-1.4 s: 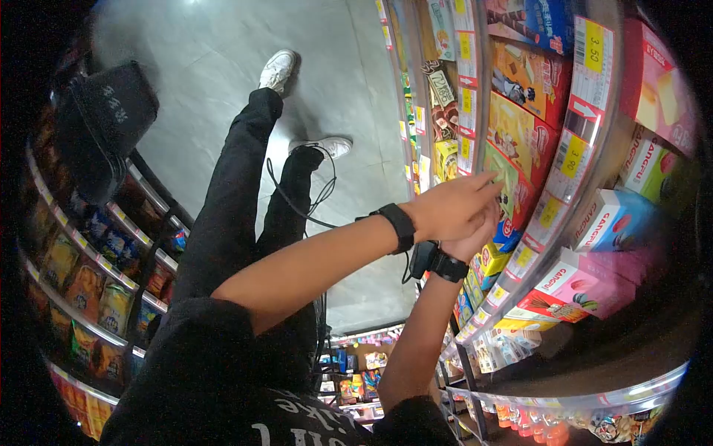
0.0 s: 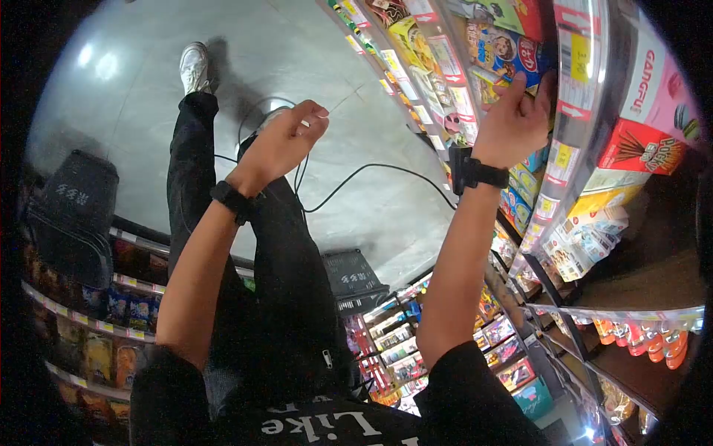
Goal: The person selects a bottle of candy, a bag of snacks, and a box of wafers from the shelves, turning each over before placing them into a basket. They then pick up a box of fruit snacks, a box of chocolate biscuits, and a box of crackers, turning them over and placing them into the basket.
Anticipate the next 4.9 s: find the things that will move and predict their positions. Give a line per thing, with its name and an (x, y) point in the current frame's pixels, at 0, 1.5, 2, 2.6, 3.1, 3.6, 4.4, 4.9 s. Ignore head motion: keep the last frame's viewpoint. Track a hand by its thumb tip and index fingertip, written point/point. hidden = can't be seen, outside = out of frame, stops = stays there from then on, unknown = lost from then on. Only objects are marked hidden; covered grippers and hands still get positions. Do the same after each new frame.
yellow snack bag: hidden hidden hidden hidden hidden hidden (420, 39) (354, 104)
left hand: (324, 126)/(324, 117) (339, 135)/(334, 127) (330, 138)/(325, 131) (314, 143)/(309, 134) (303, 147)/(298, 137) (292, 126)/(287, 119) (287, 131)/(282, 126) (282, 92)/(282, 99)
right hand: (521, 75)/(514, 82) (474, 106)/(490, 100) (439, 120)/(461, 106) (343, 153)/(349, 142) (362, 122)/(365, 112) (403, 72)/(414, 73) (418, 43)/(423, 47) (369, 115)/(374, 104)

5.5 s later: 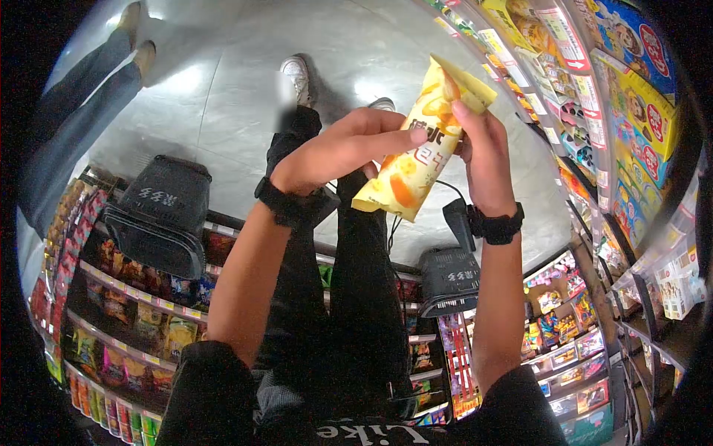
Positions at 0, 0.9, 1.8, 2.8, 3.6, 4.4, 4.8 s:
yellow snack bag: (423, 139) (520, 52) (540, 36) hidden hidden hidden hidden
black shopping basket stack: (450, 281) (450, 281) (450, 281) (450, 281) (468, 293) (456, 286) (452, 278)
left hand: (425, 135)/(418, 153) (370, 130)/(364, 117) (330, 118)/(331, 115) (329, 213)/(329, 202) (388, 282)/(383, 279) (384, 291)/(379, 285) (366, 284)/(364, 279)
right hand: (458, 103)/(441, 96) (507, 59)/(529, 53) (531, 44)/(542, 47) (486, 193)/(481, 183) (448, 292)/(447, 294) (434, 262)/(440, 270) (441, 247)/(447, 254)

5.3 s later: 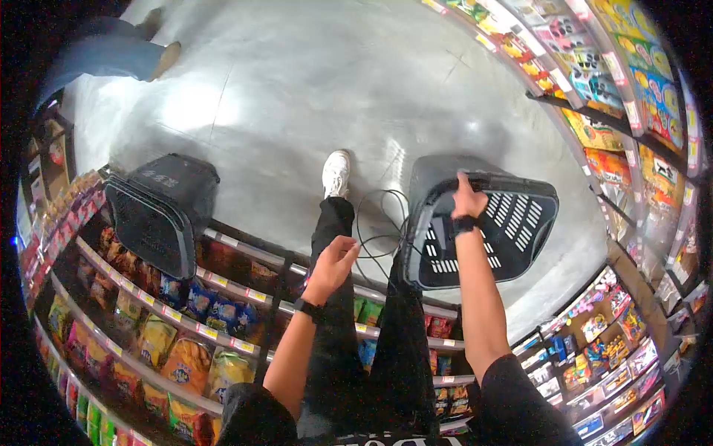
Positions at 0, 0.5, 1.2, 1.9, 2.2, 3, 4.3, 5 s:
black shopping basket stack: (479, 226) (392, 149) (320, 106) (207, 31) (191, 14) outside stops
black shopping basket stack: (162, 214) (162, 214) (162, 214) (163, 213) (159, 214) (205, 218) (367, 123) (481, 98)
left hand: (356, 247)/(355, 244) (310, 197)/(288, 182) (256, 241)/(261, 240) (187, 233)/(204, 227) (186, 234)/(196, 227) (246, 215)/(252, 208) (330, 226)/(336, 227) (424, 155)/(402, 156)
right hand: (457, 173)/(464, 188) (340, 99)/(359, 91) (392, 178)/(406, 180) (209, 78)/(242, 77) (183, 55)/(211, 56) (407, 126)/(414, 132) (463, 109)/(479, 103) (549, 150)/(551, 147)

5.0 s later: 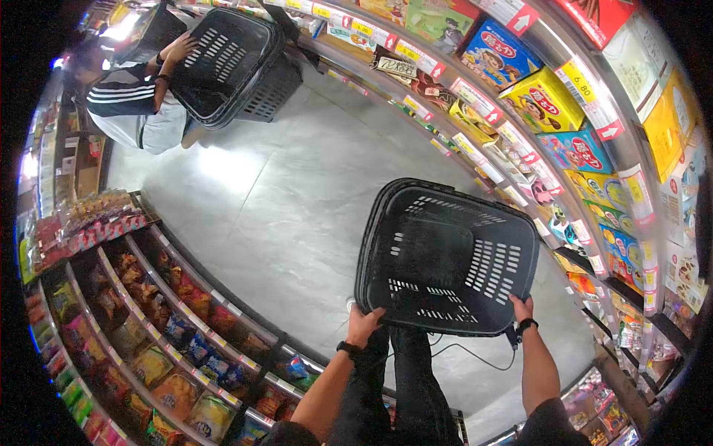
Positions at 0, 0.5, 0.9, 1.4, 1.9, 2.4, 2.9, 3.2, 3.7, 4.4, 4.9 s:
black shopping basket stack: (448, 259) (461, 241) (464, 243) (454, 247) (473, 241) (448, 206) (459, 222) (472, 241) (460, 236) (417, 222) (427, 219)
left hand: (383, 309)/(370, 303) (388, 277)/(373, 264) (401, 270)/(384, 261) (355, 255)/(350, 249) (318, 168)/(326, 174) (330, 95)/(335, 98) (352, 76)/(360, 80) (363, 68)/(368, 69) (379, 86)/(384, 88) (366, 77)/(366, 76) (349, 81)/(352, 79)
right hand: (510, 294)/(516, 290) (511, 301)/(517, 298) (514, 301)/(519, 305) (408, 281)/(431, 276) (407, 250)/(418, 259) (424, 195)/(452, 201) (437, 212)/(464, 215) (423, 210)/(448, 208) (416, 211)/(438, 211) (390, 204)/(406, 204) (391, 122)/(393, 118)

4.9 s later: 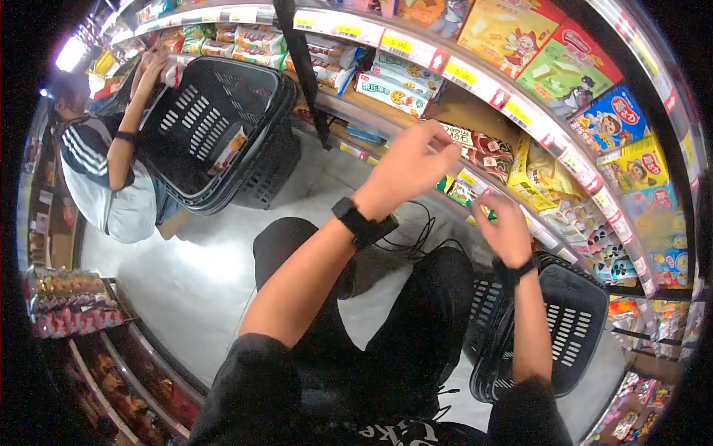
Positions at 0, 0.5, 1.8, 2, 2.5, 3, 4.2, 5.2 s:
white and red fruit snack box: (391, 96) (388, 96) (462, 147) (462, 149) (471, 150) (500, 165) (489, 148) (491, 157)
left hand: (456, 151)/(448, 149) (472, 188)/(459, 177) (426, 86)/(435, 98) (429, 100)/(437, 107) (427, 84)/(437, 100) (428, 91)/(458, 115) (492, 148)/(499, 157) (486, 150)/(496, 163)
right hand: (480, 208)/(481, 202) (411, 115)/(421, 92) (512, 162)/(510, 141) (517, 160)/(508, 139) (514, 164)/(516, 152) (471, 179)/(532, 168) (519, 176)/(533, 160) (522, 181)/(537, 165)

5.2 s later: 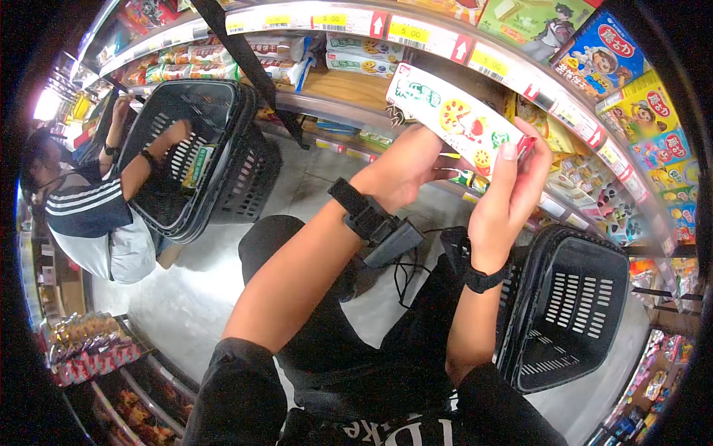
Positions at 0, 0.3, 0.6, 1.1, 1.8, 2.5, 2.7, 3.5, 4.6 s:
white and red fruit snack box: (459, 120) (488, 119) (557, 159) (588, 283) (538, 293) (537, 285) (556, 279) (653, 293) hidden
left hand: (458, 115)/(473, 129) (429, 93)/(460, 110) (431, 73)/(513, 110) (515, 150)/(516, 174) (522, 205)/(512, 214) (473, 312)/(498, 289) (477, 336)/(508, 315) (492, 352)/(511, 328) (501, 327)/(501, 316)
right hand: (505, 144)/(522, 122) (578, 144)/(559, 119) (642, 193)/(627, 168) (612, 307)/(600, 301) (546, 303)/(538, 301) (547, 277)/(534, 279) (562, 273)/(551, 273) (660, 301)/(652, 287) (489, 282)/(485, 284)

